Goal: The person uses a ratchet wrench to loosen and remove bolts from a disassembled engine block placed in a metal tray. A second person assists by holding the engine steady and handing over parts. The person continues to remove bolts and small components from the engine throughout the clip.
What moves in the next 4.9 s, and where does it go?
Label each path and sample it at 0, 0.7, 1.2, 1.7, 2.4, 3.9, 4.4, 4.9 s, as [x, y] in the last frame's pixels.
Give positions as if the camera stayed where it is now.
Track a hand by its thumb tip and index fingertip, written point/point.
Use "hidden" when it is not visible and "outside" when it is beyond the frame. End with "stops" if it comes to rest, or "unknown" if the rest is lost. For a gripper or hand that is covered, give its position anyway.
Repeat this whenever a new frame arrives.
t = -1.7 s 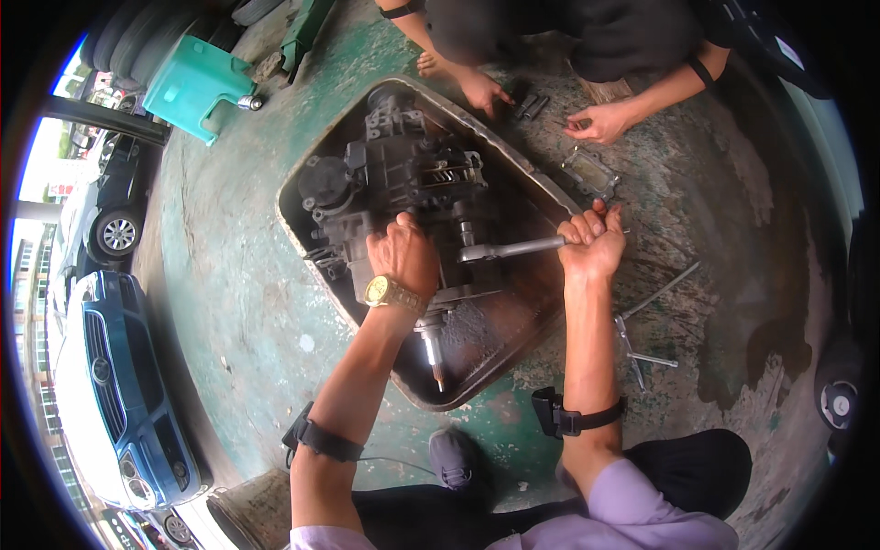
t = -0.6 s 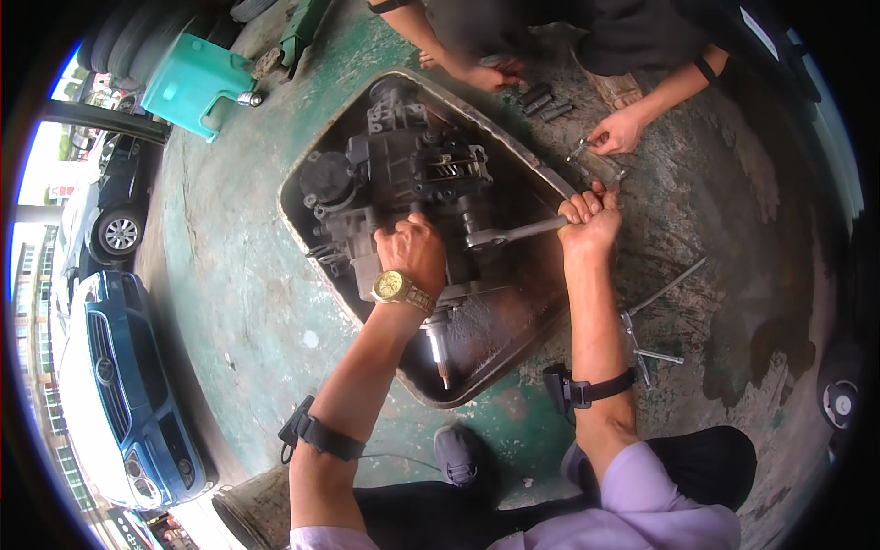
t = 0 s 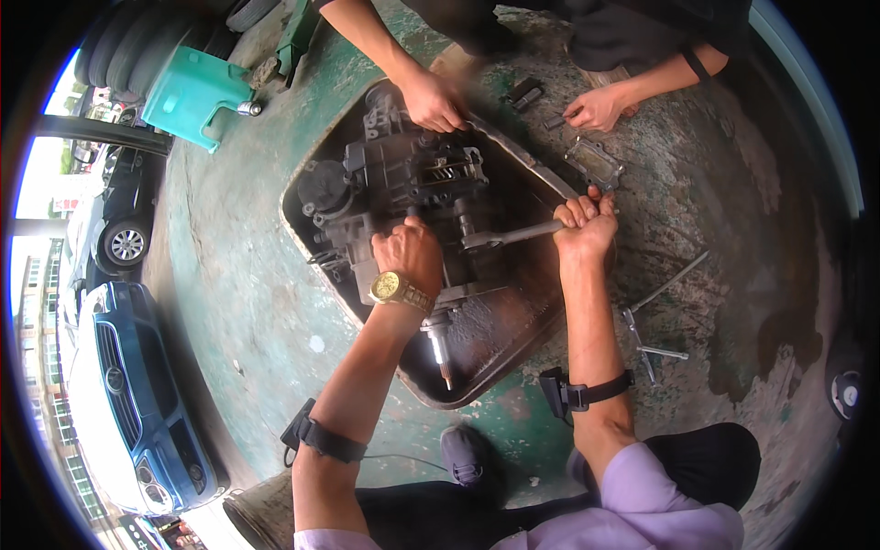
long chrome ratchet wrench: [531, 231] [529, 232] [531, 227] [540, 225] [546, 242] [560, 225] [555, 212] [542, 213]
left hand: [419, 243]/[411, 233] [448, 239]/[429, 235] [472, 260]/[456, 255] [495, 256]/[467, 241] [503, 253]/[471, 230] [512, 235]/[492, 212] [502, 231]/[483, 206] [515, 283]/[469, 265]
right hand: [614, 195]/[594, 191] [613, 195]/[595, 194] [616, 178]/[595, 180] [615, 173]/[596, 180] [616, 196]/[607, 200] [614, 151]/[610, 164] [617, 134]/[607, 151] [615, 130]/[604, 150]

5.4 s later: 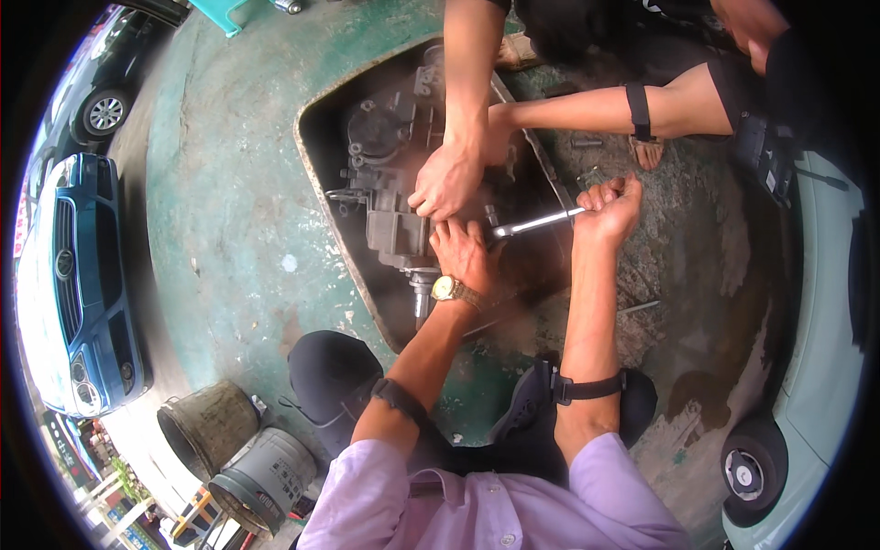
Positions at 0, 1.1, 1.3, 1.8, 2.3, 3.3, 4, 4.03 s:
long chrome ratchet wrench: [550, 220] [532, 241] [527, 244] [525, 248] [536, 244] [549, 247] [570, 231] [571, 231]
left hand: [497, 240]/[475, 232] [483, 243]/[473, 227] [480, 243]/[469, 222] [490, 231]/[482, 208] [492, 216]/[494, 199] [530, 244]/[507, 216] [528, 246]/[509, 206] [528, 247]/[510, 205]
right hand: [633, 176]/[619, 190] [607, 242]/[600, 247] [599, 251]/[593, 256] [597, 251]/[589, 253] [615, 232]/[605, 242] [619, 220]/[613, 229] [653, 198]/[634, 206] [658, 201]/[638, 208]

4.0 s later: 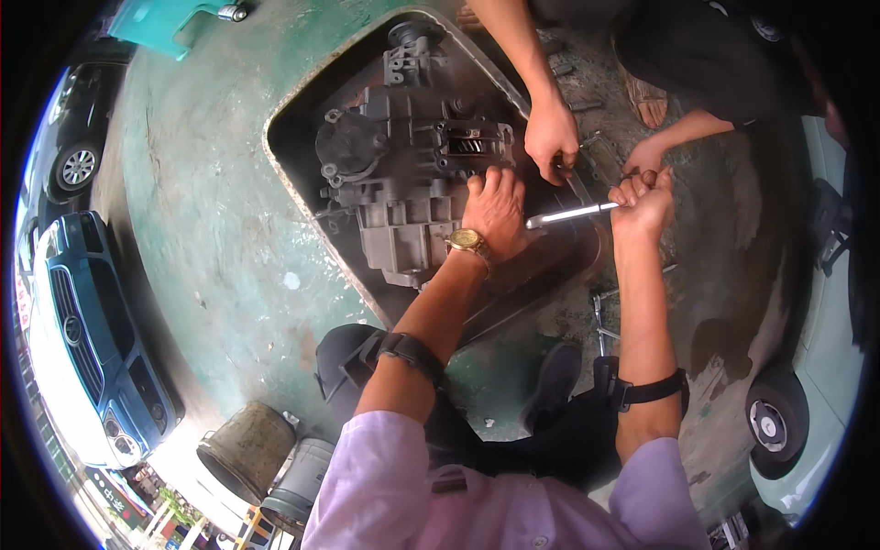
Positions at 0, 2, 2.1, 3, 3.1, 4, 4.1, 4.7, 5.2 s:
long chrome ratchet wrench: [582, 212] [413, 222] [412, 223] [402, 207] [409, 196] [530, 176] [538, 181] stops
left hand: [537, 232]/[512, 189] [384, 214]/[394, 212] [384, 216]/[392, 213] [346, 193]/[349, 196] [362, 175]/[365, 174] [571, 168]/[563, 155] [570, 180]/[567, 167] [538, 173]/[530, 173] [589, 174]/[576, 157]
right hand: [673, 171]/[653, 183] [487, 205]/[488, 219] [486, 204]/[489, 219] [486, 200]/[489, 217] [490, 198]/[489, 212] [494, 191]/[485, 201] [493, 192]/[487, 201] [457, 210]/[472, 198] [460, 201]/[485, 184]

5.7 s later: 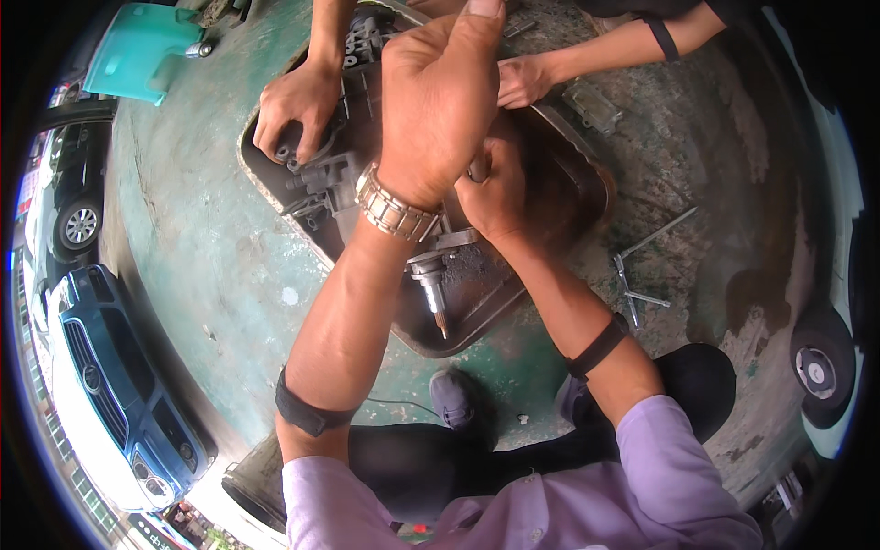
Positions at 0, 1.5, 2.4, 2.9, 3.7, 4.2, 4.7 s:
long chrome ratchet wrench: [476, 158] [543, 104] [555, 100] [530, 110] [541, 124] [547, 155] [543, 165]
left hand: [483, 7]/[489, 70] [591, 53]/[578, 41] [609, 60]/[594, 41] [496, 91]/[482, 85] [497, 190]/[472, 185] [493, 192]/[468, 192] [490, 195]/[464, 193]
right hand: [455, 165]/[476, 147] [483, 144]/[482, 134] [474, 151]/[489, 130] [481, 132]/[482, 130] outside/[541, 22] [618, 93]/[603, 91] [599, 123]/[589, 122]

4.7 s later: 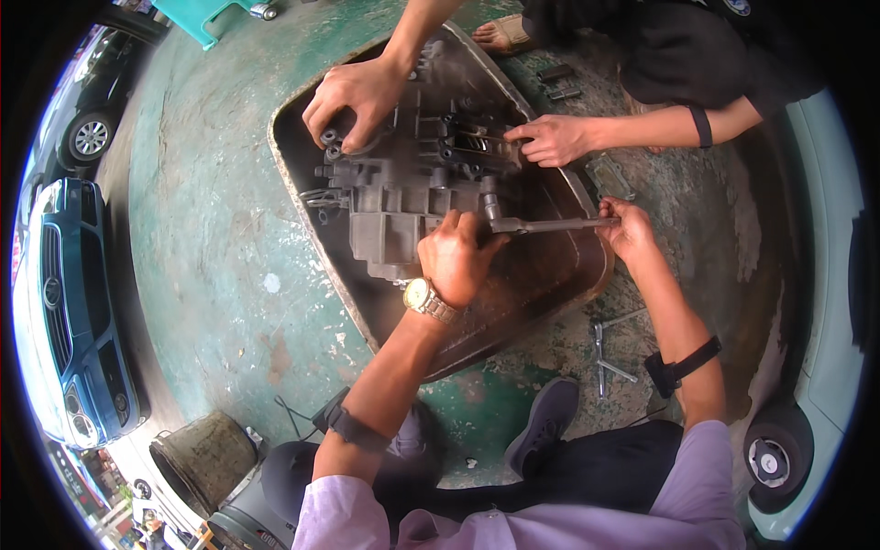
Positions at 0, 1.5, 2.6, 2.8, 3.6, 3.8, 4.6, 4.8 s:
long chrome ratchet wrench: [553, 225] [557, 223] [542, 247] [532, 247] [523, 238] [528, 224] [540, 220] [539, 215]
left hand: [501, 239]/[478, 232] [496, 240]/[476, 236] [486, 247]/[476, 226] [481, 243]/[471, 219] [459, 239]/[458, 216] [460, 235]/[455, 220] [464, 239]/[452, 222] [471, 238]/[458, 220]
right hand: [612, 199]/[603, 196] [636, 174]/[626, 180] [615, 243]/[604, 241] [599, 243]/[594, 257] [593, 231]/[595, 235] [595, 210]/[599, 211] [614, 184]/[614, 185] [619, 178]/[611, 180]

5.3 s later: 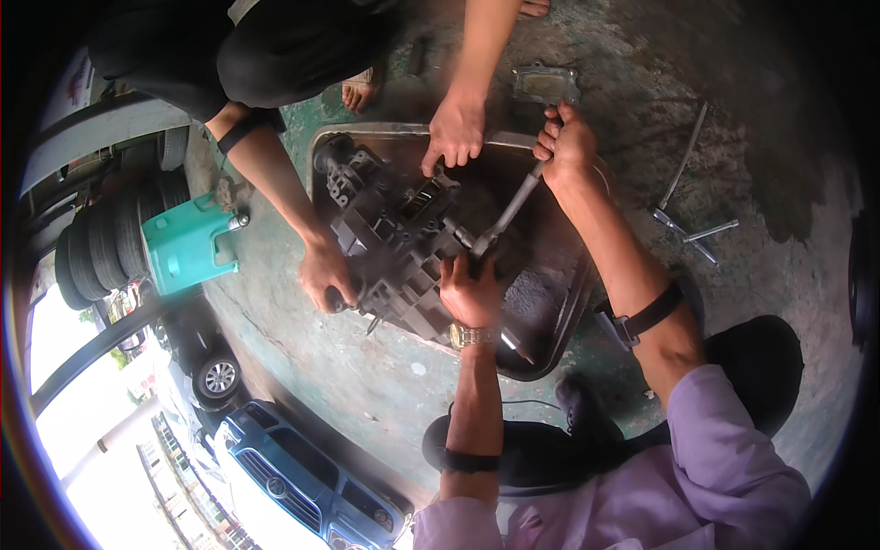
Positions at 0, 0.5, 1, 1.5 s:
long chrome ratchet wrench: [521, 195] [509, 180] [559, 231] [558, 231]
left hand: [489, 255]/[470, 249] [493, 248]/[476, 254] [513, 268]/[496, 260] [516, 264]/[498, 255]
right hand: [561, 101]/[549, 114] [517, 72]/[509, 94] [631, 150]/[618, 158] [633, 153]/[620, 160]

